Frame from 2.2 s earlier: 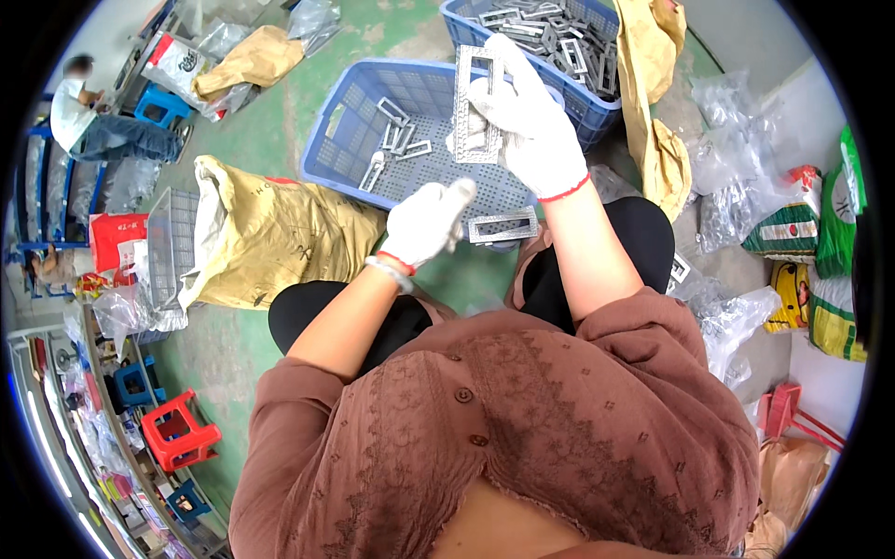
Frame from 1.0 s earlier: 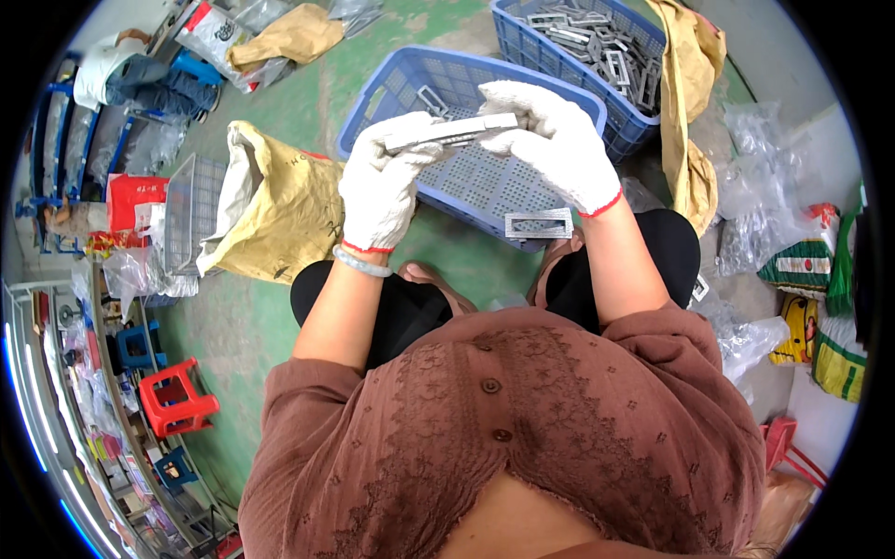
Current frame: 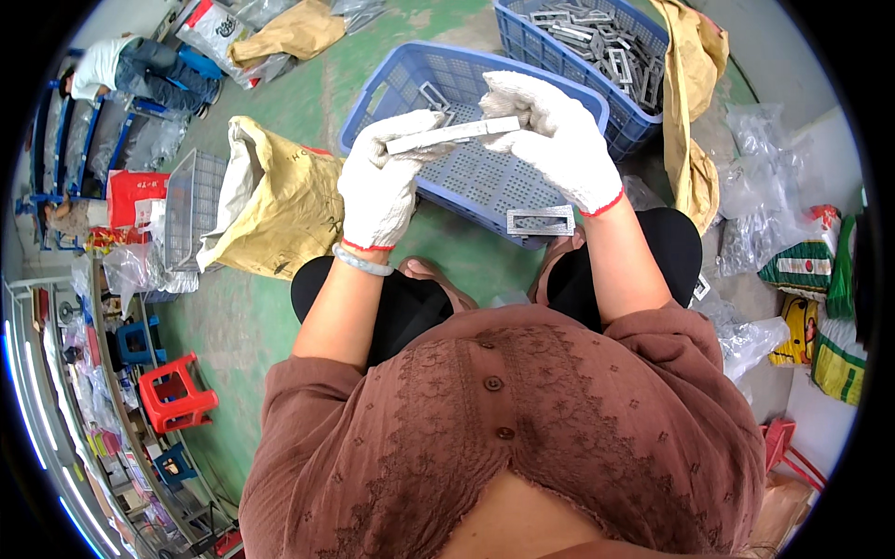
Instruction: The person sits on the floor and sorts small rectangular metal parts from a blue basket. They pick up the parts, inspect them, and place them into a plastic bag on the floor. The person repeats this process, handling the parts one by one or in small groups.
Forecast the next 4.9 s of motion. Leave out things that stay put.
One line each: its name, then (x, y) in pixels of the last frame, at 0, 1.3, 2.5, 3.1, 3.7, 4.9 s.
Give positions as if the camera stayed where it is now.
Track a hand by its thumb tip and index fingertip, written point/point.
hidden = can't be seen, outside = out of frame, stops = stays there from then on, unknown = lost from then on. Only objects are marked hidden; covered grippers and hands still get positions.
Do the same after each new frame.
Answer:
rectangular metal frame: (453, 134) (542, 223) stops
left hand: (420, 147)/(420, 120) (416, 108)/(392, 92) (470, 177)/(461, 181) (463, 153)/(457, 144) (464, 143)/(459, 139) (421, 167)/(412, 157)
right hand: (511, 141)/(489, 82) (499, 105)/(501, 82) (536, 105)/(528, 83) (533, 109)/(526, 89) (542, 115)/(533, 96) (538, 124)/(529, 103)

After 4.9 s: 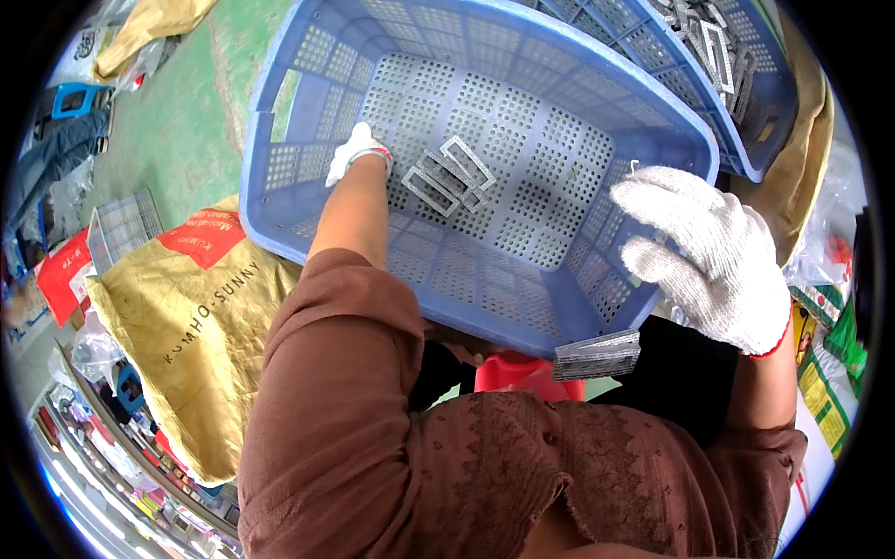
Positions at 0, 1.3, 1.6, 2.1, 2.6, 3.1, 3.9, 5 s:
rectangular metal frame: (467, 164) (467, 164) (467, 164) (467, 164) (467, 164) (458, 158) (462, 162) outside
bunch of rectangular metal frames: hidden (421, 165) (425, 167) (434, 170) (419, 153) (307, 394) (317, 412) (364, 552)
round white tag with blue and yellow logo: hidden hidden hidden hidden hidden (276, 355) (260, 390) outside
left hand: (376, 153)/(358, 137) (470, 165)/(401, 170) (467, 173)/(394, 177) (456, 168)/(396, 181) (427, 142)/(426, 137) (275, 405)/(307, 287) (274, 410)/(318, 316) outside/(321, 534)
right hand: (646, 259)/(636, 200) (657, 272)/(650, 211) (656, 270)/(650, 209) (662, 277)/(657, 214) (606, 228)/(598, 183) (465, 196)/(478, 171) (466, 198)/(491, 165) (500, 542)/(460, 498)

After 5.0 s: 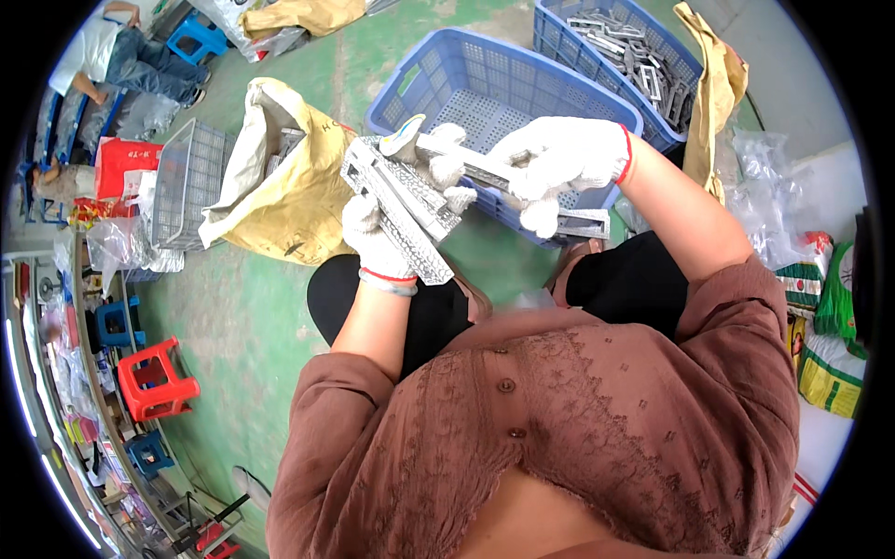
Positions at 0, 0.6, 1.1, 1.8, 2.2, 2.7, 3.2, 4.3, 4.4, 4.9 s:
rectangular metal frame: (468, 159) (444, 197) (482, 178) (571, 208) (573, 214) hidden hidden hidden hidden hidden
bunch of rectangular metal frames: (400, 207) (381, 255) (417, 245) (457, 225) (456, 226) (463, 227) (464, 217) (450, 226) (448, 225) (440, 221)
rectangular metal frame: hidden hidden hidden hidden hidden hidden (475, 208) (504, 213) (502, 213) (511, 229)
round white tag with blue and yellow logo: (404, 133) (368, 183) (418, 162) (473, 175) (472, 177) (471, 167) (460, 162) (471, 169) (468, 168) (454, 164)
left hand: (360, 200)/(410, 126) (346, 263)/(377, 168) (379, 247)/(431, 146) (440, 196)/(484, 167) (438, 203)/(480, 175) (447, 209)/(479, 166) (396, 191)/(474, 167) (446, 207)/(473, 166) (442, 202)/(471, 166) (416, 188)/(463, 166)
right hand: (519, 187)/(488, 184) (528, 216)/(494, 169) (552, 200)/(541, 177) (594, 203)/(586, 207) (596, 211)/(609, 214) (548, 234)/(552, 221) (512, 255)/(510, 261) (557, 245)/(529, 181) (549, 242)/(525, 206) (568, 228)/(537, 198)

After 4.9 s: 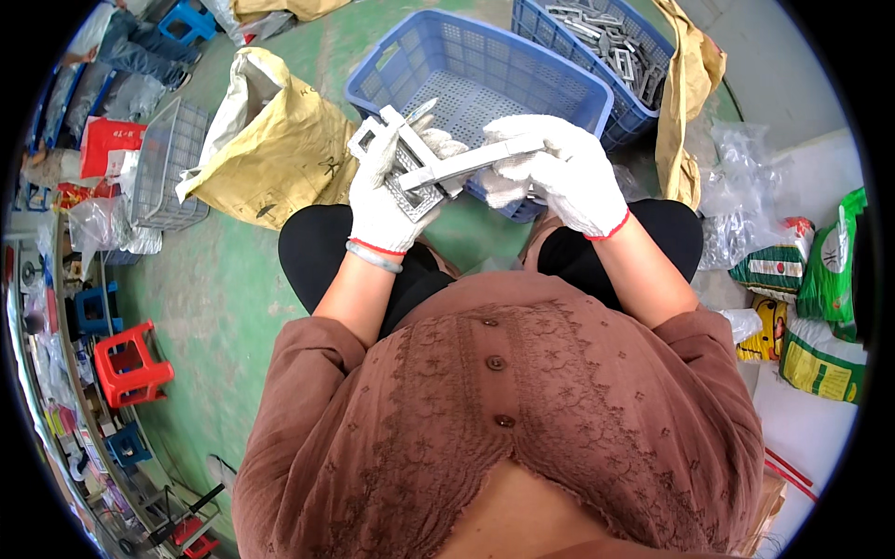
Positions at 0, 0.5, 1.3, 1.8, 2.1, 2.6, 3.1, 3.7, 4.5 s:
bunch of rectangular metal frames: (406, 164) (411, 173) (423, 172) (427, 172) (428, 166) (425, 170) (427, 170) (432, 166) (423, 176)
rectangular metal frame: (471, 161) (476, 144) (464, 147) (462, 148) (479, 138) (547, 170) (547, 178) hidden hidden
round white tag with blue and yellow logo: (421, 110) (427, 119) (439, 123) (443, 124) (448, 123) (444, 133) (449, 135) (443, 116) (442, 107)
left hand: (383, 130)/(429, 114) (388, 142)/(435, 125) (410, 140)/(441, 129) (407, 138)/(446, 129) (422, 135)/(456, 126) (414, 146)/(445, 137) (416, 147)/(450, 139) (421, 141)/(447, 120) (419, 143)/(445, 110)
right hand: (527, 159)/(497, 133) (514, 153)/(499, 120) (508, 160)/(493, 129) (495, 167)/(491, 133) (531, 133)/(519, 116) (567, 161)/(563, 164) (567, 176)/(577, 176) (466, 204)/(475, 175) (490, 184)/(477, 153)

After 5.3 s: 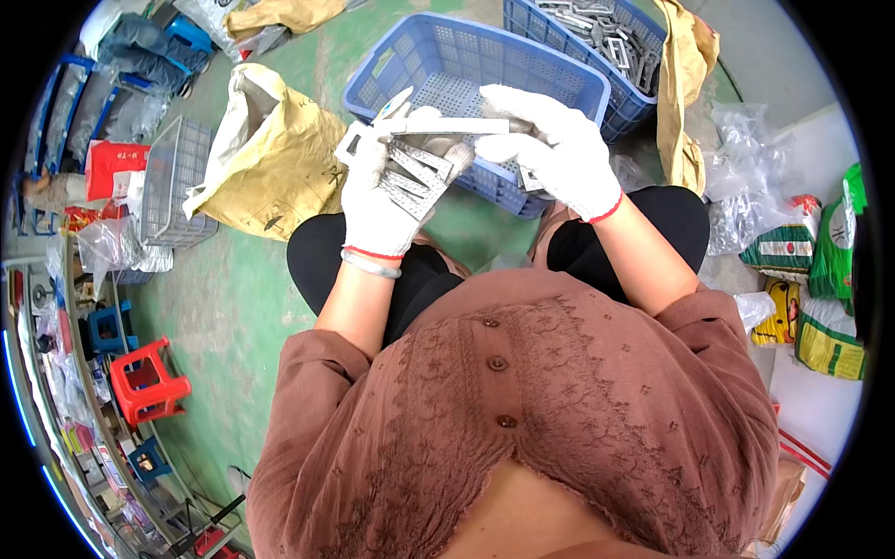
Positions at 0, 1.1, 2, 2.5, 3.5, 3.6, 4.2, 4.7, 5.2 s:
bunch of rectangular metal frames: (400, 169) (436, 179) (459, 179) (465, 179) (478, 190) (479, 190) (499, 192) (467, 180) (441, 154)
rectangular metal frame: (445, 126) (548, 156) (556, 176) (556, 176) (556, 176) (556, 176) hidden hidden hidden
rectangular metal frame: hidden hidden (529, 143) (534, 147) (550, 148) (550, 148) (550, 171) (551, 170) (573, 168)
round white tag with blue and yellow logo: (396, 103) (452, 142) (477, 128) (486, 128) hidden hidden hidden hidden hidden
left hand: (368, 136)/(404, 104) (426, 148)/(456, 142) (454, 143)/(489, 138) (460, 143)/(496, 140) (478, 153)/(510, 153) (478, 153)/(509, 155) (500, 163)/(515, 172) (450, 132)/(489, 145) (389, 116)/(455, 108)
right hand: (498, 146)/(487, 103) (578, 145)/(571, 142) (573, 155)/(557, 127) (584, 158)/(568, 125) (584, 144)/(575, 113) (583, 143)/(573, 116) (570, 156)/(568, 153) (577, 151)/(584, 133) (461, 188)/(468, 133)

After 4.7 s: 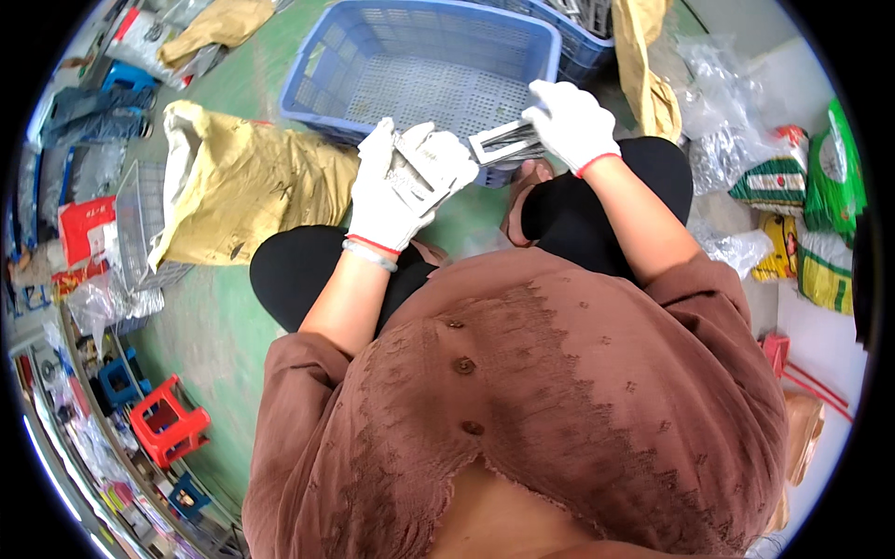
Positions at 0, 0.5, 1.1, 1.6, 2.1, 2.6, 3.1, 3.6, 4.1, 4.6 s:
bunch of rectangular metal frames: (410, 172) (372, 154) (341, 176) (289, 187) (299, 191) (298, 190) (312, 154) (361, 165) (376, 142) (383, 146)
rectangular metal frame: (505, 138) (527, 134) stops
rectangular metal frame: hidden (381, 136) (376, 142) (375, 147) (382, 147) (383, 149) (392, 136) (691, 110) (592, 173) hidden
round white tag with blue and yellow logo: hidden hidden (335, 120) (320, 126) (325, 126) (323, 126) (350, 109) hidden hidden hidden
left hand: (381, 125)/(427, 129) (306, 129)/(378, 100) (356, 148)/(357, 111) (368, 177)/(347, 119) (375, 182)/(351, 125) (375, 181)/(353, 127) (376, 150)/(370, 105) (365, 130)/(383, 125) (381, 113)/(395, 113) (391, 119)/(403, 122)
right hand: (530, 113)/(536, 91) (394, 191)/(393, 126) (426, 156)/(418, 54) (442, 151)/(409, 51) (436, 144)/(416, 37) (433, 147)/(388, 100) (423, 151)/(412, 124) (698, 124)/(691, 124) (594, 171)/(586, 174) (597, 133)/(602, 140)

